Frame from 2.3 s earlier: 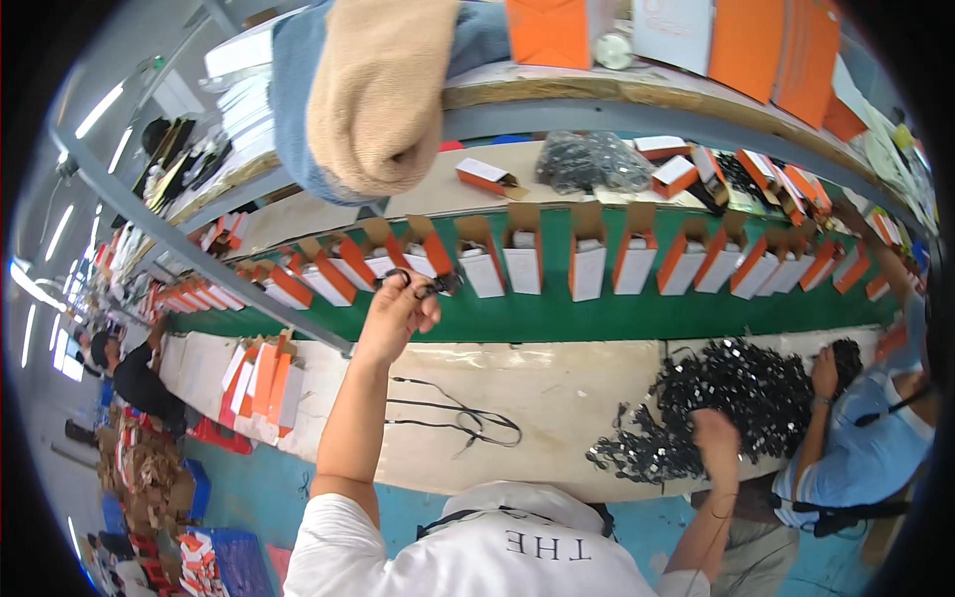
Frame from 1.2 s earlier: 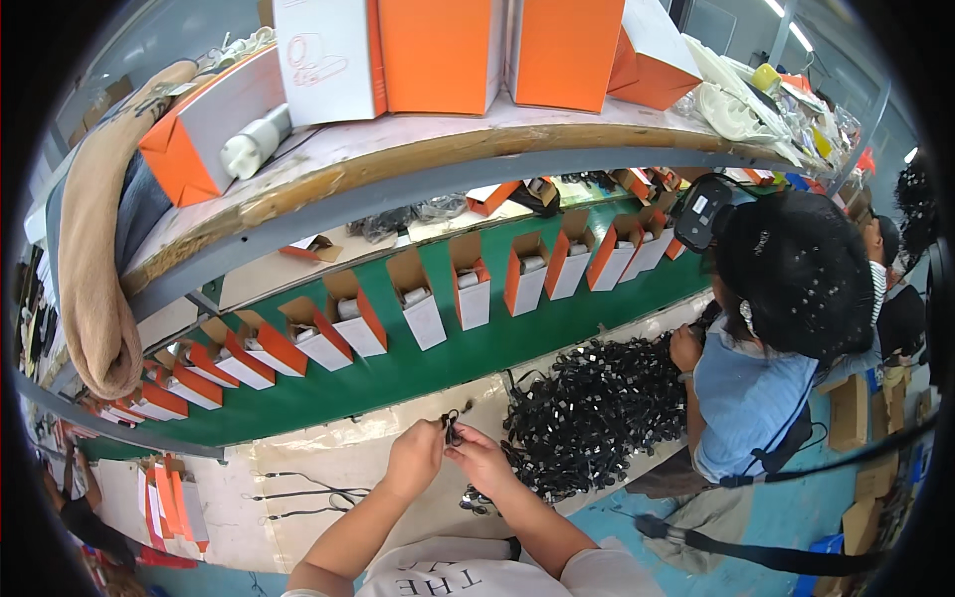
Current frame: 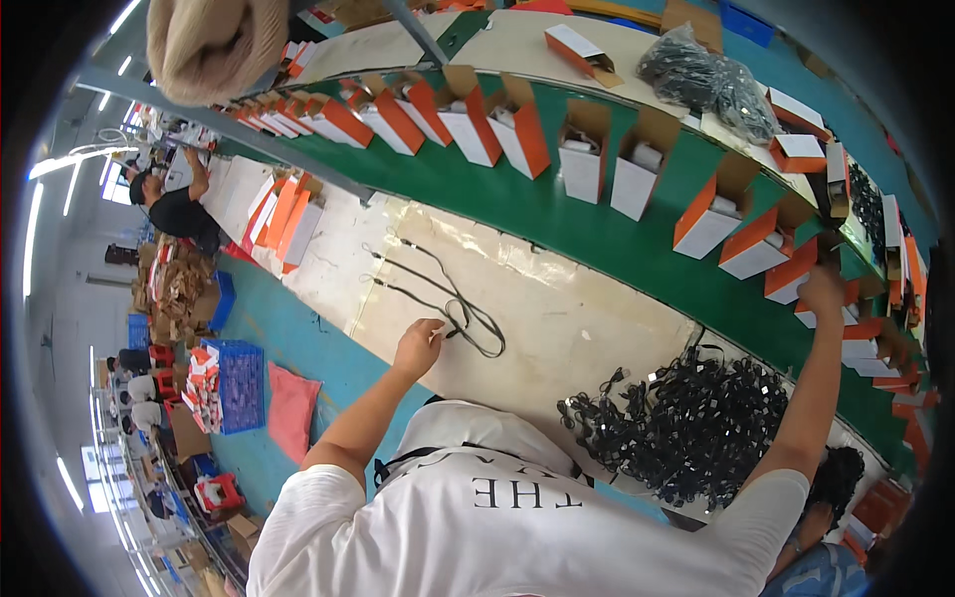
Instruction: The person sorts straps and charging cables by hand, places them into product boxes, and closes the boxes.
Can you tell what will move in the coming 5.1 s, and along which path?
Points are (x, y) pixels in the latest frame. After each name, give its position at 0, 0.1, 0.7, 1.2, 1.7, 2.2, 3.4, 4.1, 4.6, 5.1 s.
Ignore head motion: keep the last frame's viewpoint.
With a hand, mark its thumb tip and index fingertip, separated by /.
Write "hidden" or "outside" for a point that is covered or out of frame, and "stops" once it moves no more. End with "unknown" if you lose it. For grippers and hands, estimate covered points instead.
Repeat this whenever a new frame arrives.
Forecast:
black strap: (460, 303) (456, 309) (445, 332) (445, 383) (456, 435) (575, 479) (681, 423) (696, 432) (798, 242) hidden
black strap: (489, 325) (489, 325) (489, 325) (489, 325) (489, 325) (489, 325) (489, 325) (489, 325) (489, 325) (488, 287)
coiled black charging cable: hidden hidden hidden hidden hidden (702, 403) (659, 399) (675, 401) (796, 245) hidden
left hand: (443, 340)/(447, 325) (440, 351)/(445, 335) (472, 375)/(478, 370) (455, 368)/(463, 362) (517, 368)/(533, 388) (562, 452)/(555, 463) (657, 401)/(654, 399) (656, 410)/(659, 408) (623, 365)/(643, 340) (488, 332)/(481, 321)
right hand: (815, 285)/(813, 265) (812, 287)/(811, 269) (488, 376)/(486, 361) (516, 394)/(517, 383) (466, 477)/(472, 473) (711, 395)/(707, 392) (656, 422)/(649, 400) (677, 407)/(682, 383) (786, 247)/(800, 235) (781, 248)/(779, 239)

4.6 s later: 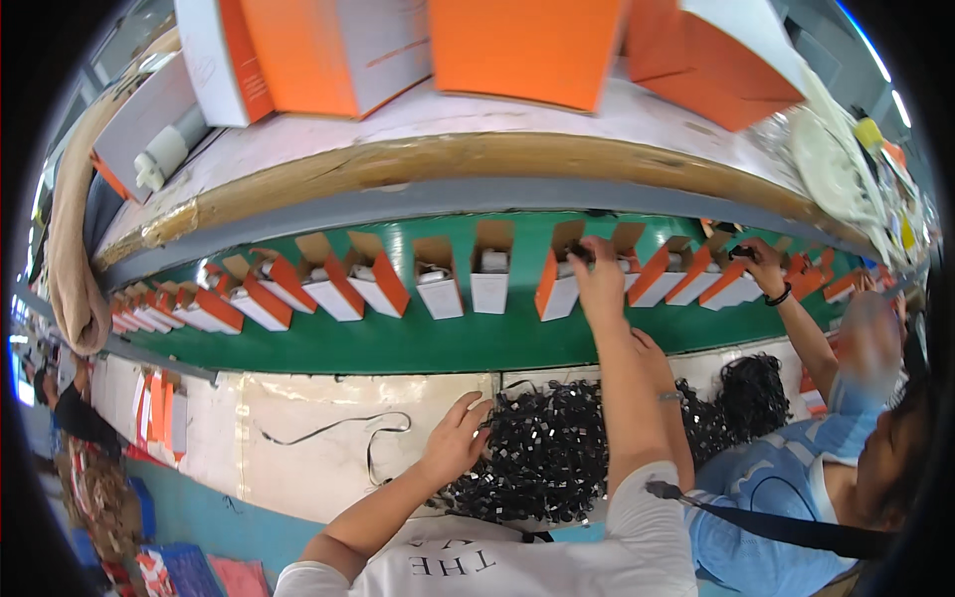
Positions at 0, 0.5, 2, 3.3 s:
black strap: (370, 418) (358, 414) (457, 497) (412, 457)
left hand: (482, 430)/(484, 402) (374, 457)/(365, 450) (462, 509)/(465, 517) (396, 449)/(394, 443)
right hand: (573, 262)/(582, 245) (574, 266)/(570, 260) (473, 485)/(476, 477) (437, 465)/(436, 451)

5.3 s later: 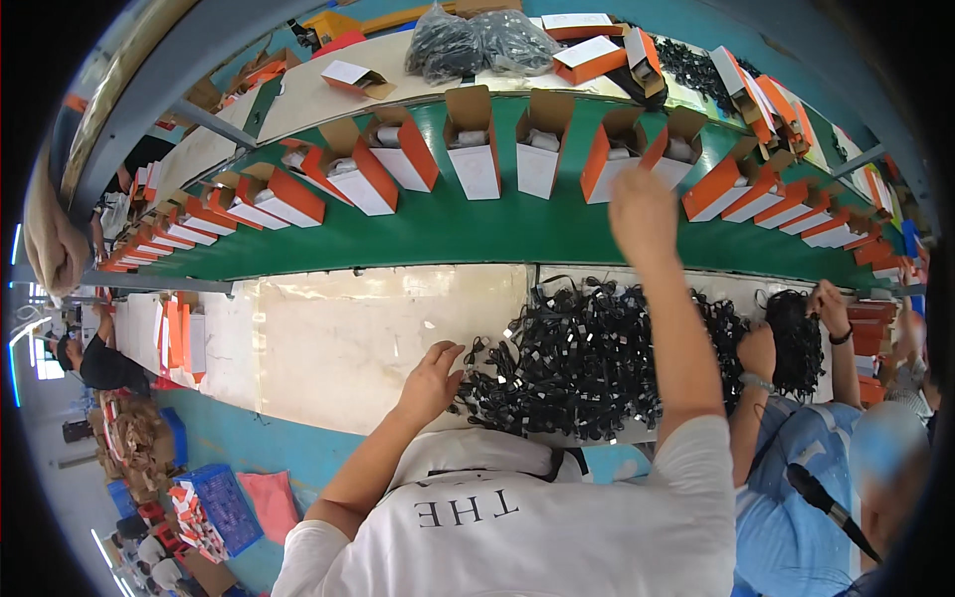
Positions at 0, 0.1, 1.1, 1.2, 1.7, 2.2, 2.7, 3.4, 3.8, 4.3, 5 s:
black strap: hidden hidden (506, 471) (478, 476) (447, 343) (381, 249) (395, 334) (425, 323) (511, 122) hidden hidden
coiled black charging cable: hidden hidden hidden hidden hidden (430, 359) (425, 351) (429, 331) (515, 125) hidden hidden
left hand: (461, 372)/(463, 348) (457, 377)/(459, 355) (468, 488)/(471, 491) (461, 494)/(463, 495) (439, 355)/(453, 358) (363, 279)/(372, 264) (382, 332)/(398, 334) (416, 348)/(421, 323) (474, 223)/(475, 169) (482, 149)/(489, 144) (374, 261)/(379, 244)
right hand: (621, 190)/(620, 185) (580, 267)/(580, 265) (546, 444)/(542, 443) (540, 436)/(535, 436) (519, 373)/(524, 371) (422, 355)/(407, 340) (433, 375)/(423, 356) (441, 328)/(439, 315) (493, 131)/(494, 136) (497, 153)/(503, 133) (518, 211)/(507, 186)

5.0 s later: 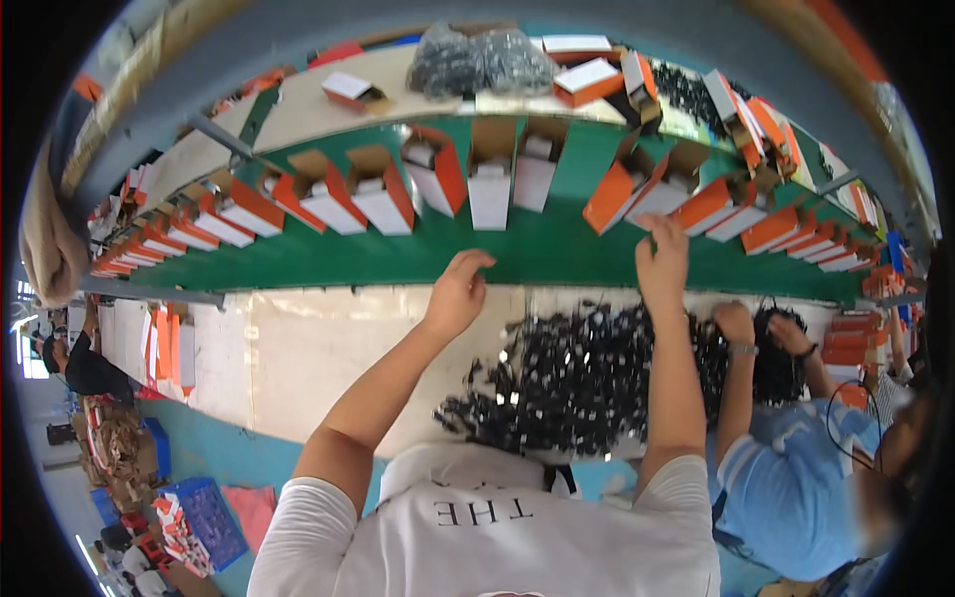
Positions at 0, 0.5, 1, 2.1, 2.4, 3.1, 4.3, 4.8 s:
black strap: hidden hidden (501, 468) (476, 455) (479, 346) (427, 346) (561, 149) hidden
coiled black charging cable: hidden hidden hidden (621, 317) (612, 324) (449, 381) (565, 153) hidden
left hand: (480, 280)/(490, 262) (479, 428)/(492, 428) (522, 398)/(539, 409) (479, 452)/(480, 467) (468, 380)/(482, 389) (420, 344)/(416, 326) (434, 372)/(436, 333) (404, 381)/(401, 347)
right hand: (643, 244)/(638, 221) (594, 405)/(598, 398) (498, 531)/(494, 525) (619, 321)/(619, 307) (597, 324)/(597, 321) (461, 411)/(454, 390) (555, 164)/(554, 151) (547, 189)/(541, 177)

